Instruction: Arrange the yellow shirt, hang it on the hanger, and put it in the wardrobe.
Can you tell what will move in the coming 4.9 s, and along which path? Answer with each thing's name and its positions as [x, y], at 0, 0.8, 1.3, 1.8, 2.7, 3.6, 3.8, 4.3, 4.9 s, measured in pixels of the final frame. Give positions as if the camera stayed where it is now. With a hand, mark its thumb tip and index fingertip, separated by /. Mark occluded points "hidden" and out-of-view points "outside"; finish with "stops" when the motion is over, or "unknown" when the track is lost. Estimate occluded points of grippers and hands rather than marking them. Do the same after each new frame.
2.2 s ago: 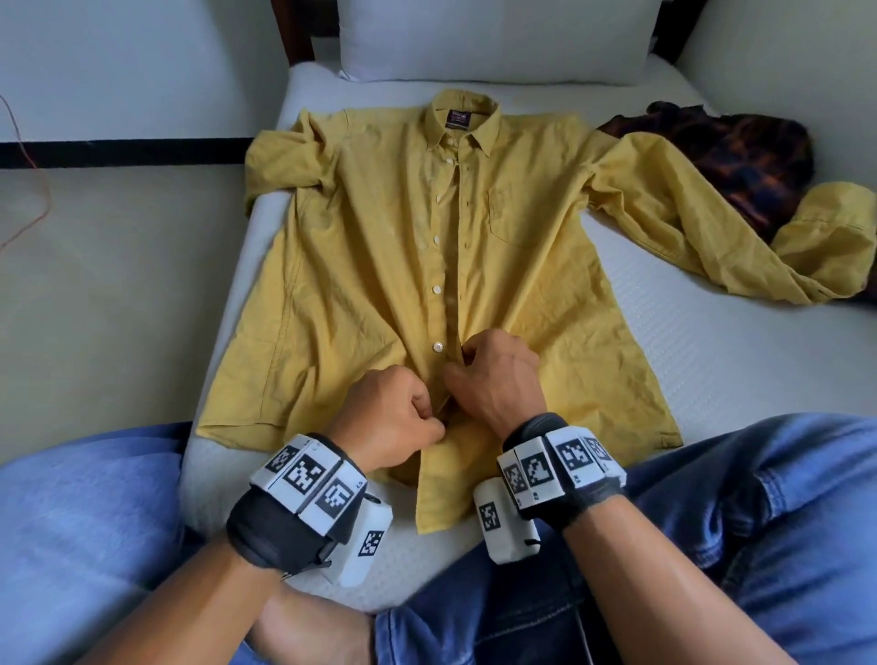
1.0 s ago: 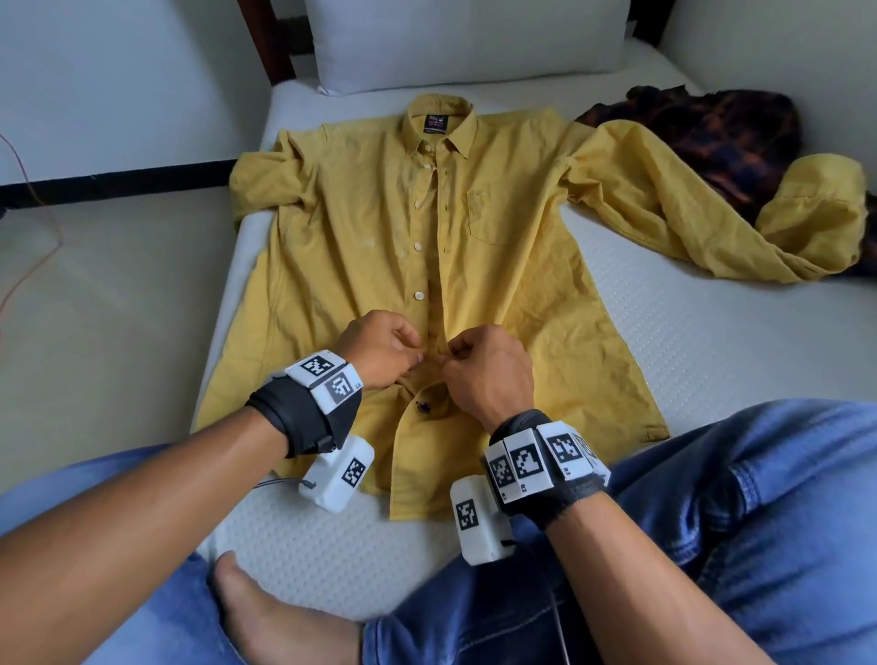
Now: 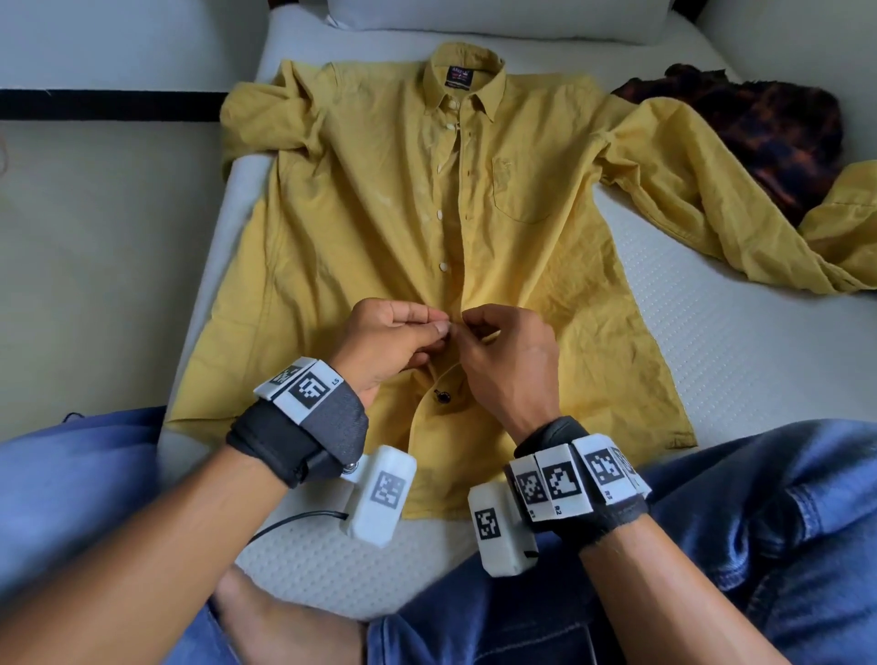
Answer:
yellow button-up shirt: [449, 247] [440, 247] [440, 250] [439, 249] [441, 278] [465, 275] [466, 275] [456, 273] [442, 267]
left hand: [444, 327]/[447, 319] [447, 307]/[451, 297] [443, 302]/[445, 300] [440, 302]/[449, 306] [444, 406]/[424, 415] [437, 339]/[440, 343] [433, 338]/[445, 344] [436, 336]/[437, 336] [446, 328]/[446, 329]
right hand: [457, 319]/[453, 321] [460, 309]/[458, 316] [444, 314]/[450, 326] [450, 309]/[451, 324] [441, 344]/[466, 354] [465, 335]/[463, 336] [467, 333]/[465, 333] [449, 333]/[447, 339] [453, 331]/[454, 343]

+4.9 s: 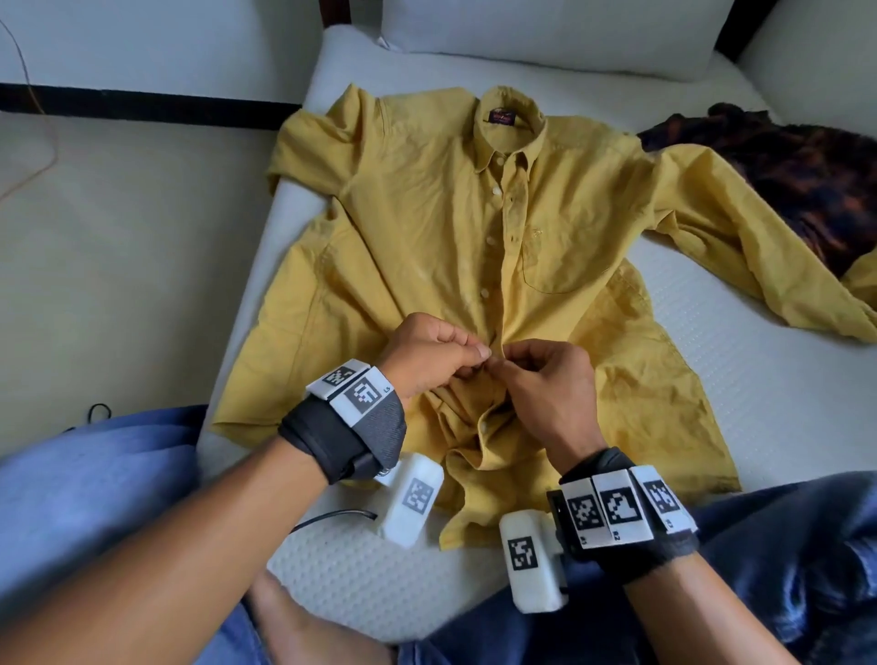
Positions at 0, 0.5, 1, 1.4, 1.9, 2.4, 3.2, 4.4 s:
yellow button-up shirt: [486, 288] [489, 291] [489, 291] [491, 292] [491, 294] [487, 318] [499, 323] [489, 319]
left hand: [486, 348]/[485, 349] [480, 346]/[479, 342] [497, 337]/[487, 335] [484, 335]/[485, 330] [480, 327]/[484, 334] [479, 427]/[467, 441] [477, 365]/[470, 370] [469, 352]/[473, 354]
right hand: [494, 353]/[495, 364] [499, 352]/[484, 359] [487, 342]/[496, 353] [483, 341]/[493, 354] [493, 337]/[486, 348] [471, 353]/[500, 354] [508, 372]/[501, 365] [484, 352]/[483, 360]

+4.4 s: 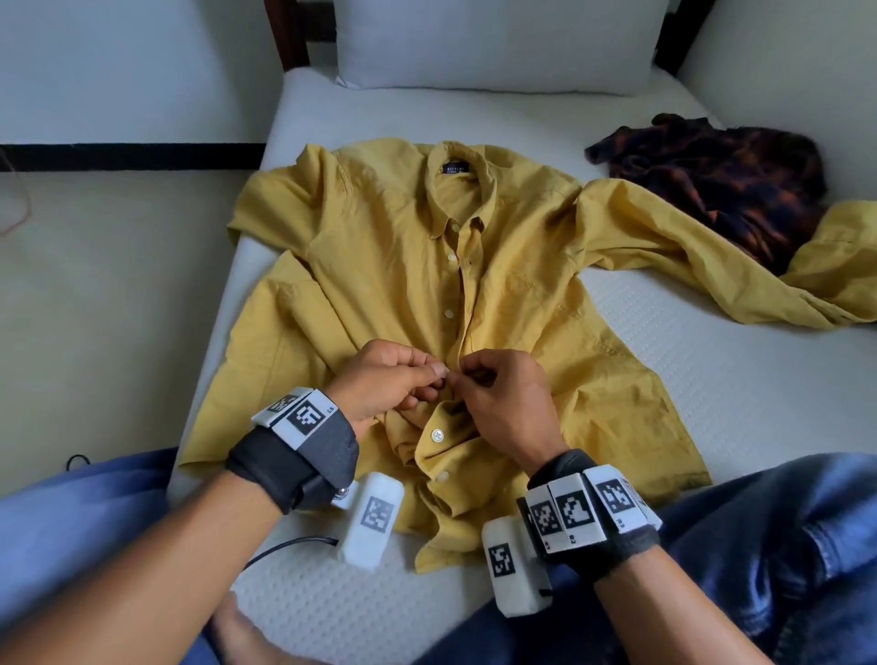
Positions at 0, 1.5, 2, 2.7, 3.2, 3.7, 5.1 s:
yellow button-up shirt: [455, 336] [451, 327] [450, 331] [459, 346] [478, 350] [467, 349] [458, 336]
left hand: [438, 370]/[442, 372] [445, 348]/[448, 347] [437, 352]/[439, 354] [460, 436]/[454, 447] [470, 355]/[474, 350] [444, 372]/[446, 372] [454, 350]/[459, 341]
right hand: [452, 369]/[452, 377] [458, 356]/[456, 367] [453, 362]/[449, 374] [475, 372]/[483, 388] [479, 367]/[477, 370] [477, 360]/[475, 360] [464, 356]/[466, 360]

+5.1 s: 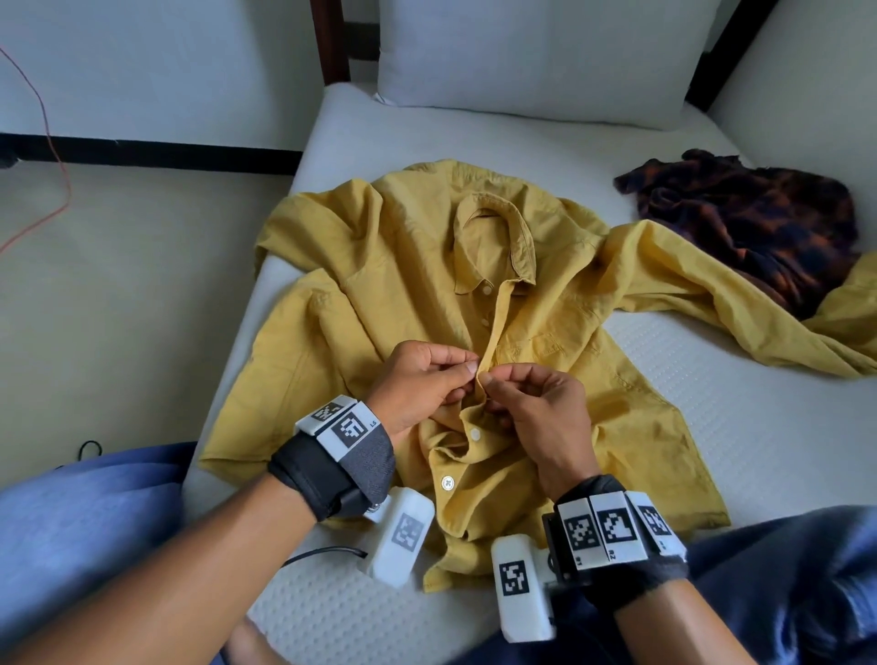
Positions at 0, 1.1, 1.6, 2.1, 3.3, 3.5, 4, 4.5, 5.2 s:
yellow button-up shirt: [480, 354] [482, 356] [481, 365] [489, 377] [484, 380] [486, 378] stops
left hand: [474, 367]/[481, 359] [478, 361]/[477, 358] [475, 435]/[465, 443] [484, 393]/[479, 380] [475, 377]/[473, 375] [480, 355]/[480, 349] [496, 344]/[495, 336] [499, 335]/[499, 324] [500, 332]/[499, 324]
right hand: [485, 375]/[487, 379] [489, 372]/[483, 380] [487, 370]/[494, 378] [505, 383]/[505, 395] [499, 368]/[498, 373] [512, 359]/[514, 379] [504, 348]/[508, 346] [512, 335]/[512, 336] [516, 335]/[518, 326]

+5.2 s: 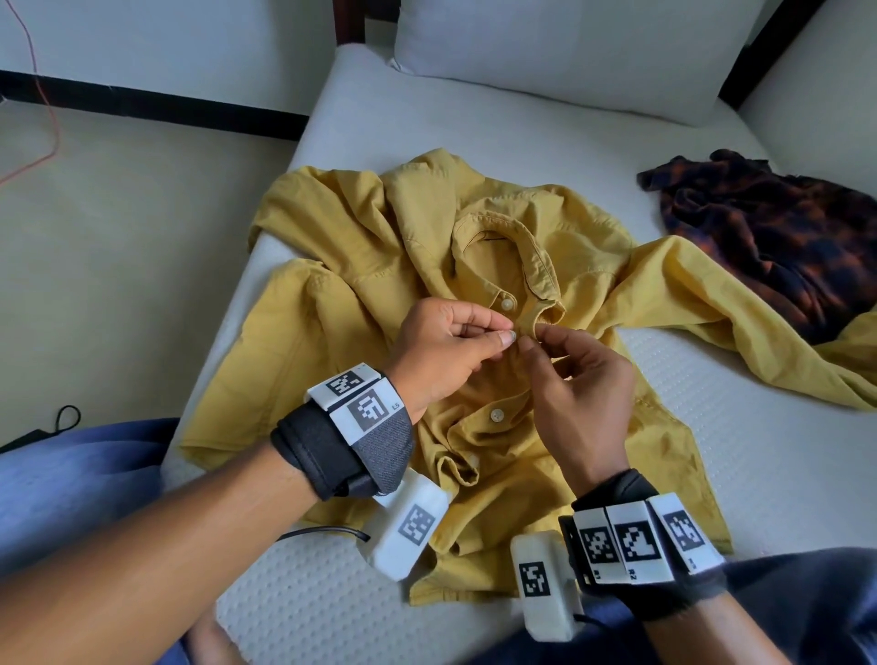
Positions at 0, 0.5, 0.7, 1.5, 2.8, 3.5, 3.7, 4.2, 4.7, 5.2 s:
yellow button-up shirt: [493, 377] [491, 375] [489, 376] [484, 376] [484, 381] [482, 379] [482, 382] [479, 385] [495, 387] [485, 357]
left hand: [512, 334]/[511, 325] [503, 331]/[503, 322] [507, 336]/[508, 326] [499, 335]/[501, 326] [499, 332]/[502, 327] [500, 325]/[500, 311] [498, 332]/[498, 317] [494, 337]/[500, 313] [492, 337]/[490, 324] [458, 279]/[469, 261]
right hand: [528, 338]/[532, 329] [514, 340]/[516, 340] [515, 342]/[517, 338] [518, 346]/[506, 343] [497, 342]/[507, 347] [508, 340]/[508, 352] [508, 343]/[506, 354] [506, 340]/[502, 365] [532, 328]/[527, 349] [518, 273]/[507, 229]

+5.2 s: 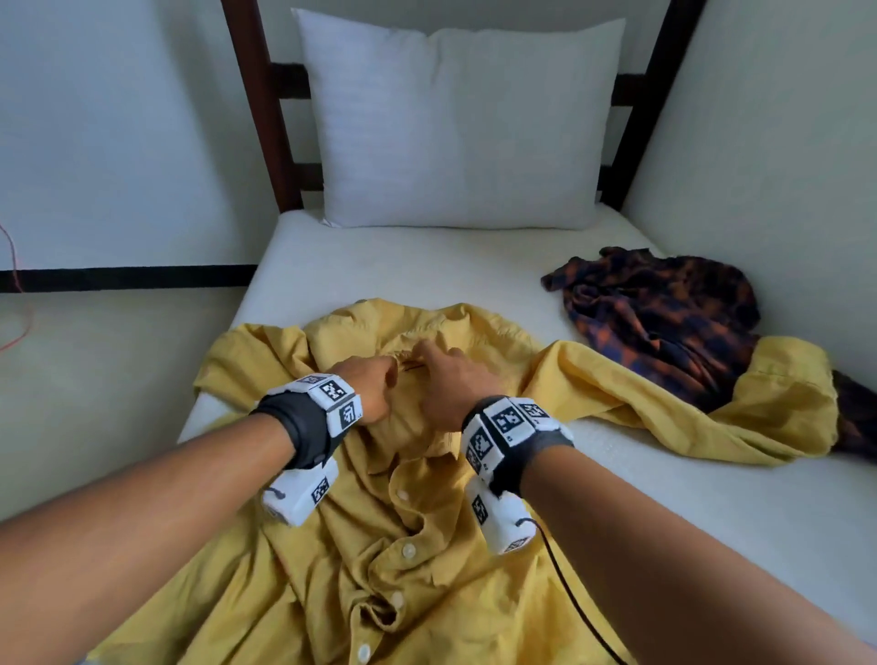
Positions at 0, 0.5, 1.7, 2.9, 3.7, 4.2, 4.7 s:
yellow button-up shirt: [411, 480] [415, 468] [499, 541] stops
light pink plastic hanger: hidden hidden outside hidden hidden outside [582, 353]
left hand: [381, 405]/[391, 386] [385, 389]/[400, 322] [770, 452]/[774, 415] outside outside outside [454, 328]/[459, 331]
right hand: [430, 393]/[416, 355] [448, 345]/[446, 355] outside/[843, 402] unknown

